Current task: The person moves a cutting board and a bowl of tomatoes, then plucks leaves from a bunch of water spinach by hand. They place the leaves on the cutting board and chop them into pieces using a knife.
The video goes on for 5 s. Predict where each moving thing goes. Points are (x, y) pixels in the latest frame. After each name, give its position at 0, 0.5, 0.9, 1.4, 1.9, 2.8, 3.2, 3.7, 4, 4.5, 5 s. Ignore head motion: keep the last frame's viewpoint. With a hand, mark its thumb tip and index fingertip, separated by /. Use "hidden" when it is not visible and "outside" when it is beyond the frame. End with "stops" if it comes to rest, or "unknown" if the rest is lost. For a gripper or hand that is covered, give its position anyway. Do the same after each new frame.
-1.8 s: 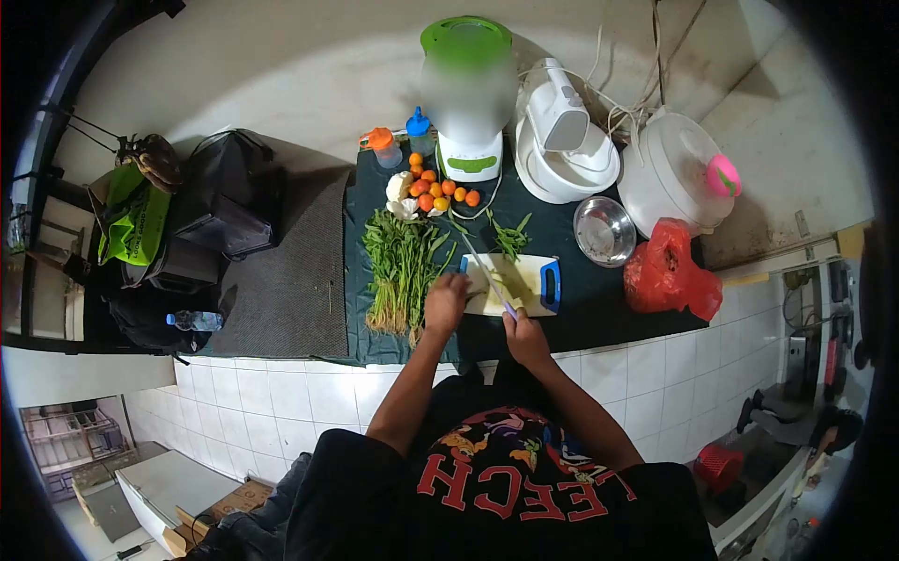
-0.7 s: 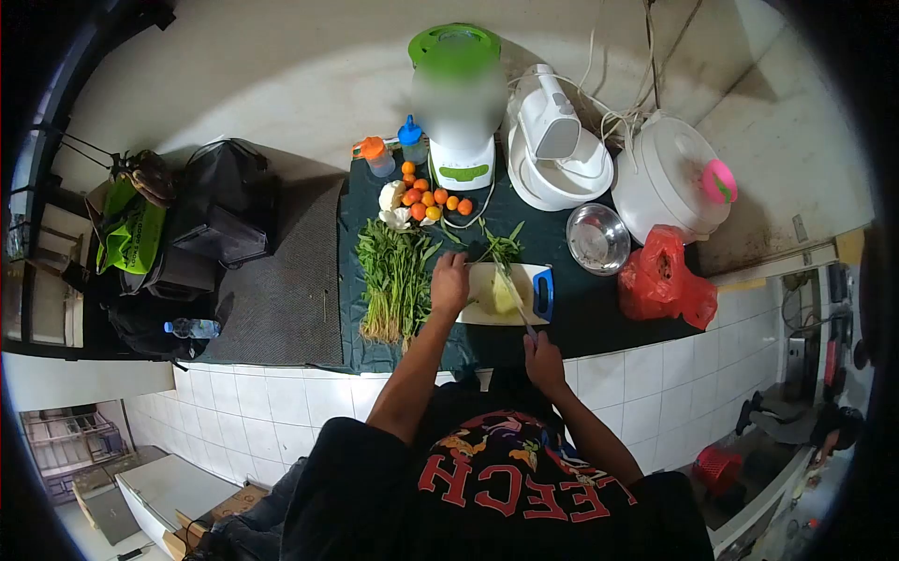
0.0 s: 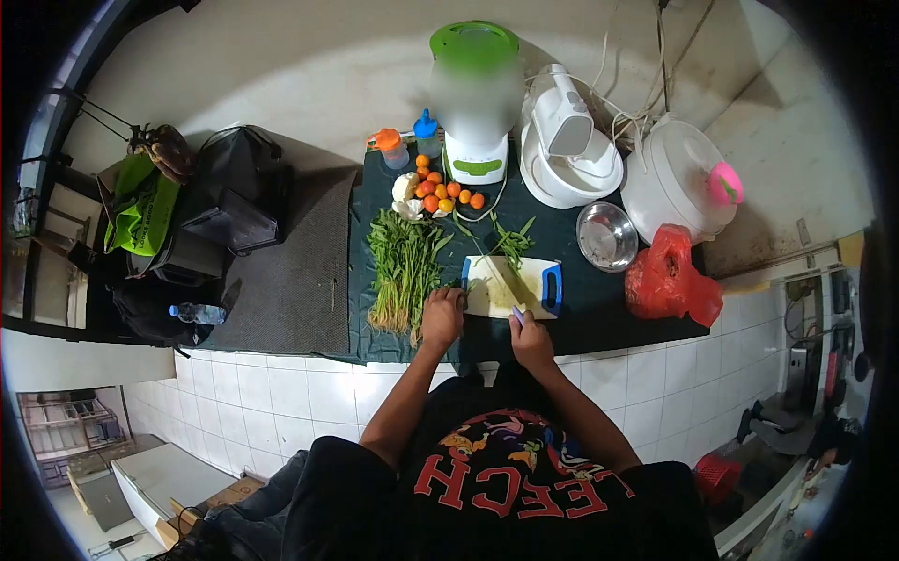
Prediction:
knife with lilac handle: (501, 282) (503, 285) (500, 271) (474, 275) (462, 257) stops
water spinach sprig: hidden (457, 279) (461, 270) (462, 295) (481, 289) (485, 294) (484, 283) (481, 290) (485, 284) (481, 283) (470, 281)
left hand: (461, 295)/(460, 291) (460, 282)/(458, 277) (461, 274)/(458, 268) (460, 280)/(461, 273) (475, 283)/(472, 274) (477, 281)/(480, 276) (477, 276)/(479, 274) (474, 274)/(474, 273) (480, 272)/(483, 273) (475, 281)/(474, 281) (465, 281)/(464, 278)
right hand: (513, 314)/(523, 320) (511, 315)/(521, 320) (511, 304)/(523, 303) (501, 306)/(505, 293) (476, 275)/(481, 273) (482, 271)/(480, 266) (486, 269)/(488, 269) (499, 252)/(504, 243) (486, 270)/(486, 270) (487, 277)/(490, 278) (510, 238)/(512, 235)

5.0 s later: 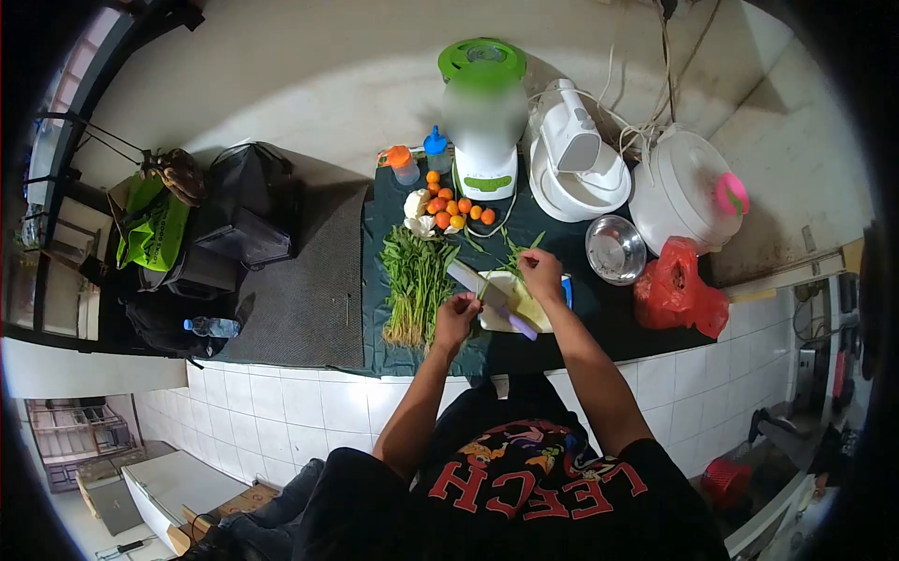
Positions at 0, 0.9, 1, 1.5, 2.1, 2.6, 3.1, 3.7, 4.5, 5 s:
right hand: (521, 255)/(523, 252) (494, 300)/(494, 299) (494, 303)/(495, 300) (482, 306)/(487, 302) (485, 299)/(486, 291) (483, 298)/(489, 297) (495, 277)/(496, 273) (494, 294)/(489, 298) (493, 304)/(498, 303) (507, 280)/(507, 269)

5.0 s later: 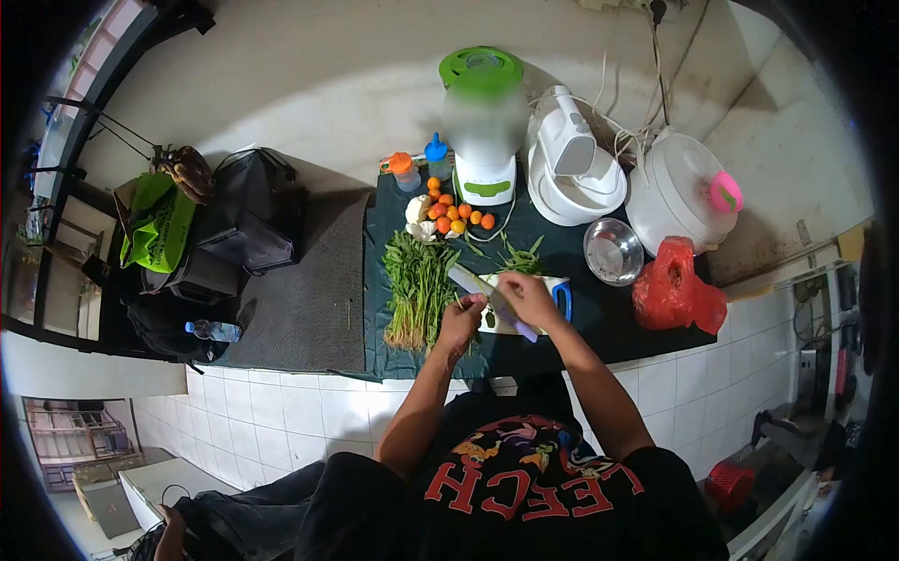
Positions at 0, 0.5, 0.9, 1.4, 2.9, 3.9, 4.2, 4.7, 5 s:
right hand: (507, 280)/(507, 270) (495, 304)/(494, 301) (496, 305)/(499, 305) (491, 288)/(491, 285) (491, 313)/(492, 308) (485, 303)/(486, 300) (488, 307)/(489, 304) (491, 305)/(493, 302) (510, 280)/(510, 276)

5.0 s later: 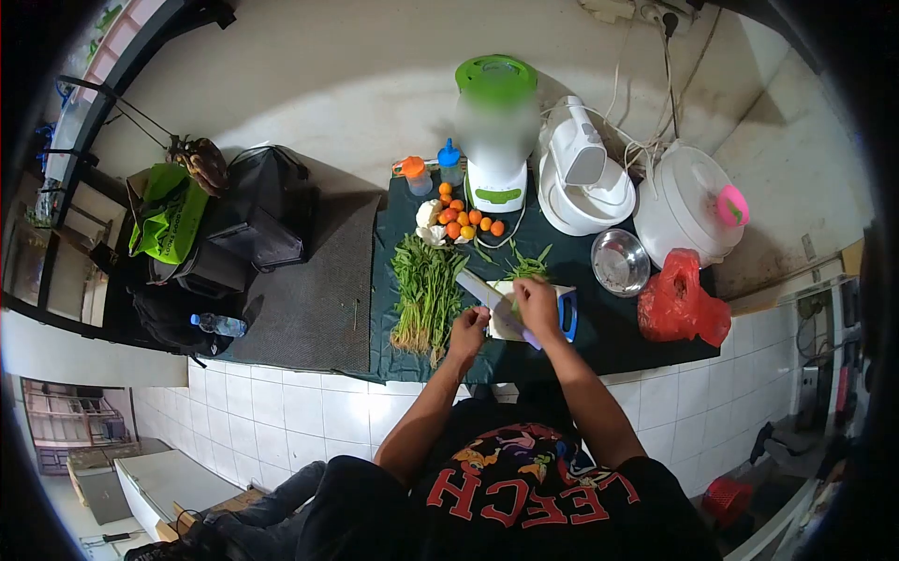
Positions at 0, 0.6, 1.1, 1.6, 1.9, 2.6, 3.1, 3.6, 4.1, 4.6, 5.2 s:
knife with lilac handle: (497, 307) (497, 307) (497, 307) (497, 307) (497, 307) (497, 307) (497, 307) (497, 307) (497, 307) (497, 307) (527, 285)
left hand: (487, 307)/(490, 311) (482, 297)/(487, 298) (489, 300)/(490, 301) (489, 302)/(489, 302) (493, 307)/(493, 307) (488, 303)/(491, 303) (480, 315)/(480, 315) (481, 327)/(476, 325) (498, 318)/(491, 312) (498, 296)/(499, 283) (494, 318)/(493, 301)
right hand: (518, 287)/(517, 282) (493, 314)/(490, 312) (492, 309)/(493, 306) (495, 309)/(495, 303) (497, 311)/(501, 310) (499, 312)/(500, 311) (521, 274)/(522, 271) (502, 289)/(492, 278) (525, 287)/(520, 273) (544, 280)/(542, 273) (520, 326)/(525, 312)

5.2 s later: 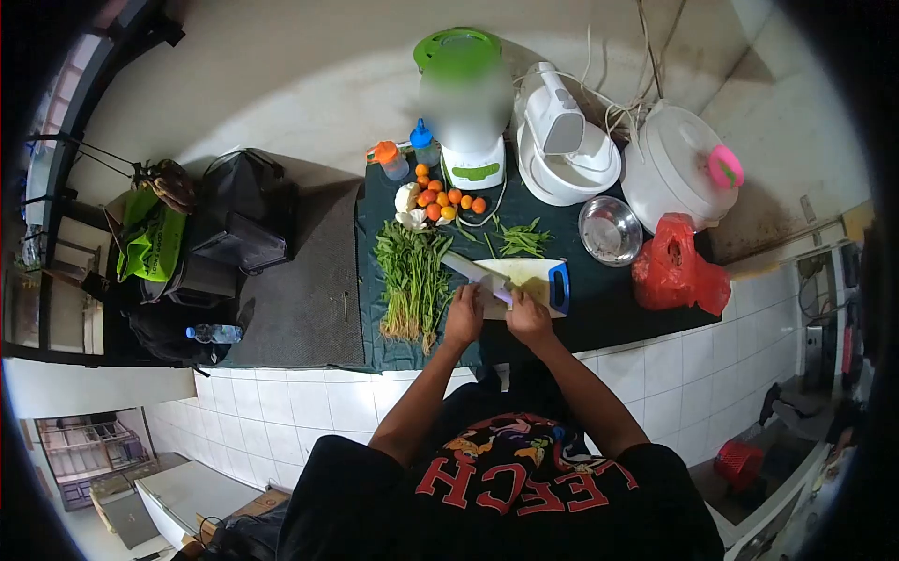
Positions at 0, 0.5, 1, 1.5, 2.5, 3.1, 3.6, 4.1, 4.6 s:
knife with lilac handle: (486, 280) (561, 282) (598, 267) (604, 251) (705, 305) (702, 318) (695, 314) (686, 341) (706, 408)
short water spinach stem piece: hidden hidden (534, 237) (529, 251) (543, 281) (543, 288) (546, 288) (543, 301) (542, 312)
left hand: (482, 299)/(479, 281) (481, 268)/(481, 260) (539, 246)/(538, 244) (529, 252)/(526, 246) (530, 279)/(542, 273) (532, 285)/(544, 275) (536, 284)/(546, 274) (539, 297)/(543, 290) (518, 307)/(524, 295)
right hand: (509, 306)/(514, 290) (560, 315)/(571, 319) (585, 312)/(591, 322) (586, 295)/(588, 280) (607, 284)/(559, 306) (599, 290)/(561, 316) (600, 291)/(557, 304) (598, 312)/(551, 294) (607, 329)/(554, 322)

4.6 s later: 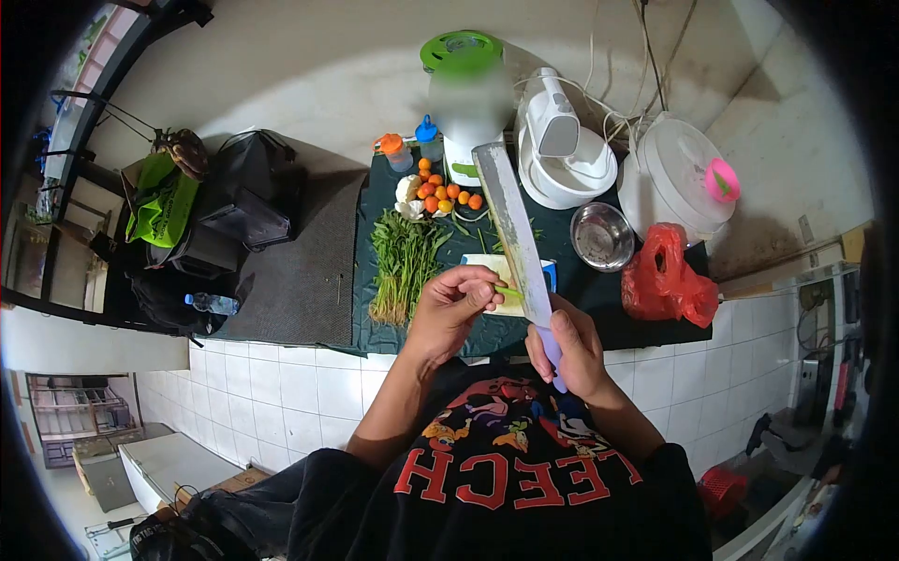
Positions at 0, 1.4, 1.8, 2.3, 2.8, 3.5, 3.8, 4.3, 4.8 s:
knife with lilac handle: (521, 262) (494, 271) (497, 268) (504, 268) (561, 268) (539, 309) (515, 313) (538, 291) (532, 301)
short water spinach stem piece: (507, 292) (511, 318) (513, 320) (515, 316) (496, 283) (484, 273) stops
left hand: (483, 284)/(491, 274) (488, 295)/(505, 293) (494, 303)/(507, 298) (499, 304)/(504, 295) (485, 277)/(487, 274) (488, 287)/(487, 282) (473, 287)/(472, 282) (495, 289)/(494, 282) (498, 289)/(504, 278)
right hand: (562, 307)/(515, 300) (535, 321)/(496, 299) (530, 320)/(496, 300) (536, 305)/(509, 333) (570, 287)/(553, 277) (546, 334)/(547, 333) (532, 339)/(533, 346) (549, 314)/(549, 315) (541, 330)/(541, 305)

